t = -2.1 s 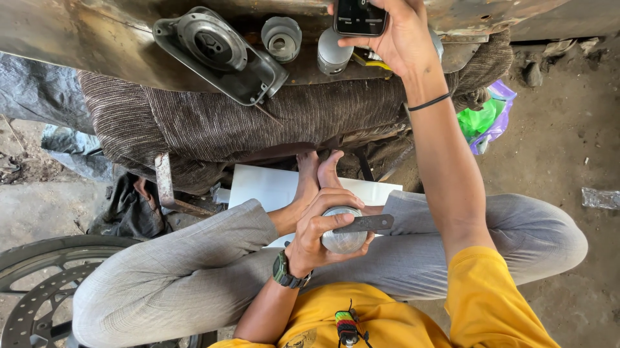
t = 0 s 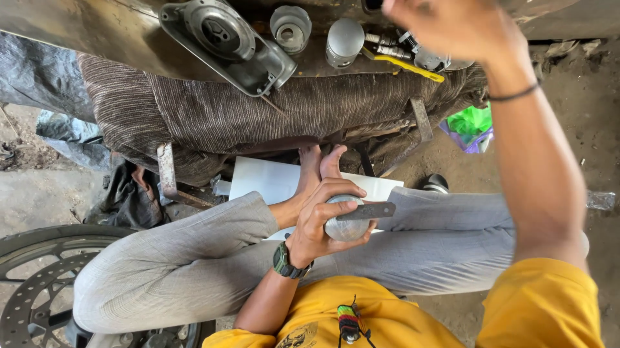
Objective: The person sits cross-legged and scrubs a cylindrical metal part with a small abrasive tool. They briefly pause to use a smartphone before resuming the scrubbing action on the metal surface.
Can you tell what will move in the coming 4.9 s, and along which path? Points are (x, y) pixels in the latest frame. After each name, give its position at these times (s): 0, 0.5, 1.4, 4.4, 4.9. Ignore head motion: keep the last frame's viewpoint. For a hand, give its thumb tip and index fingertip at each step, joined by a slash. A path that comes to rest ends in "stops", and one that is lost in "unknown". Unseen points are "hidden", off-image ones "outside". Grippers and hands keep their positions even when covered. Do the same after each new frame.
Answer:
silver metal piston: (346, 218) (352, 214) (354, 202) (345, 212) (345, 211)
flat dark scraper blade: (369, 211) (365, 209) (386, 200) (353, 212) (353, 211)
left hand: (375, 225)/(352, 203) (377, 227)/(358, 199) (379, 209)/(354, 174) (368, 229)/(349, 208) (370, 227)/(348, 207)
right hand: (388, 0)/(386, 0) (376, 212)/(378, 191) (375, 206)/(376, 190) unknown

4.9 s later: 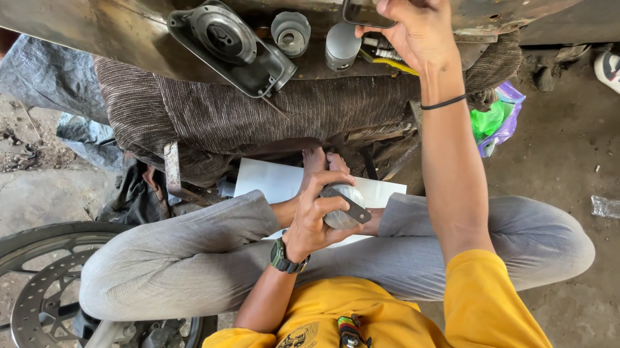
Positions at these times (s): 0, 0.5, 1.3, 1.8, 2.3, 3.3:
black smartphone: (368, 12) (372, 20) hidden hidden hidden (351, 22)
right hand: (376, 11)/(391, 9) (372, 14)/outside unknown

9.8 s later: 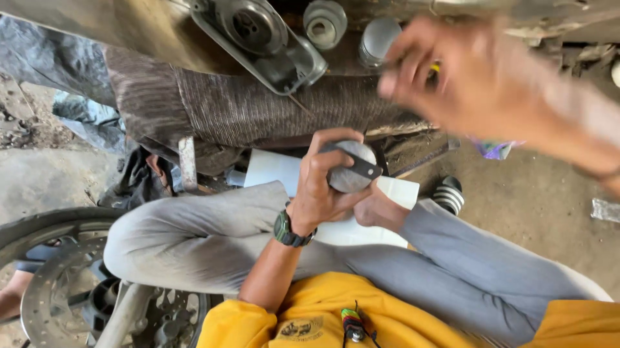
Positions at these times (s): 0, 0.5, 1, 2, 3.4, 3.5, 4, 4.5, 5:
silver metal piston: (351, 167) (396, 165) (419, 191) (469, 251) (509, 300) (508, 295) (494, 295) (496, 301) (494, 312)
flat dark scraper blade: (360, 166) (422, 150) (458, 164) (492, 242) (549, 301) (535, 311) (533, 305) (540, 307) (528, 313)
left hand: (376, 180)/(346, 160) (425, 176)/(397, 138) (453, 205)/(434, 158) (507, 265)/(500, 214) (549, 325)/(551, 276) (543, 322)/(545, 275) (530, 319)/(533, 273) (532, 328)/(534, 281) (532, 340)/(531, 289)
right hand: (393, 80)/(396, 56) (422, 167)/(426, 137) (459, 187)/(472, 187) (497, 268)/(507, 255) (527, 316)/(551, 315) (525, 322)/(542, 316) (524, 320)/(545, 317) (527, 323)/(552, 327) (522, 330)/(536, 323)

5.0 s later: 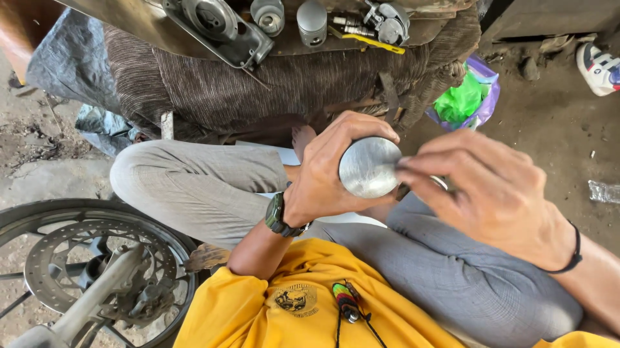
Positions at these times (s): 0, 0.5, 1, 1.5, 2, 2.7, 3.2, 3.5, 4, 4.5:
silver metal piston: (370, 167) (368, 171) (367, 172) (364, 177) (369, 179) (371, 172) (373, 184) (370, 181) (376, 188) (375, 188)
flat dark scraper blade: (398, 166) (392, 177) (373, 190) (407, 175) (405, 166) (364, 206) (379, 188) (371, 210) (378, 187) (364, 216)
left hand: (407, 190)/(388, 137) (402, 194)/(385, 140) (401, 202)/(385, 144) (398, 197)/(383, 145) (402, 196)/(387, 148) (397, 194)/(385, 143) (401, 195)/(390, 153) (396, 198)/(373, 152) (399, 195)/(382, 158) (397, 203)/(384, 161)
right hand: (398, 184)/(405, 172) (395, 190)/(405, 181) (387, 201)/(396, 190) (405, 170)/(423, 173) (408, 158)/(418, 159) (387, 216)/(383, 195) (401, 194)/(394, 186) (397, 213)/(391, 201) (396, 197)/(395, 189) (386, 220)/(387, 208)

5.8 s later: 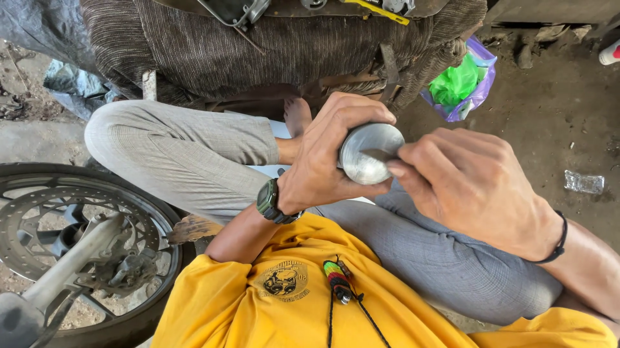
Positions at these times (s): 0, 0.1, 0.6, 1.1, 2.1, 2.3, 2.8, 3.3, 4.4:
silver metal piston: (371, 154) (370, 156) (369, 165) stops
flat dark scraper blade: (382, 155) (398, 145) (393, 151) (390, 157) (375, 180) (384, 168) (377, 173) (383, 165) (387, 154)
left hand: (399, 174)/(386, 116) (399, 173)/(388, 120) (400, 184)/(390, 130) (398, 184)/(388, 133) (399, 182)/(386, 133) (398, 179)/(385, 132) (398, 183)/(386, 133) (396, 174)/(388, 136) (394, 170)/(385, 127)
right hand: (395, 161)/(416, 163) (397, 157)/(420, 163) (396, 163)/(426, 176) (396, 166)/(431, 178) (387, 176)/(425, 186) (391, 169)/(430, 182) (387, 169)/(426, 187) (393, 166)/(431, 182) (385, 161)/(395, 147)

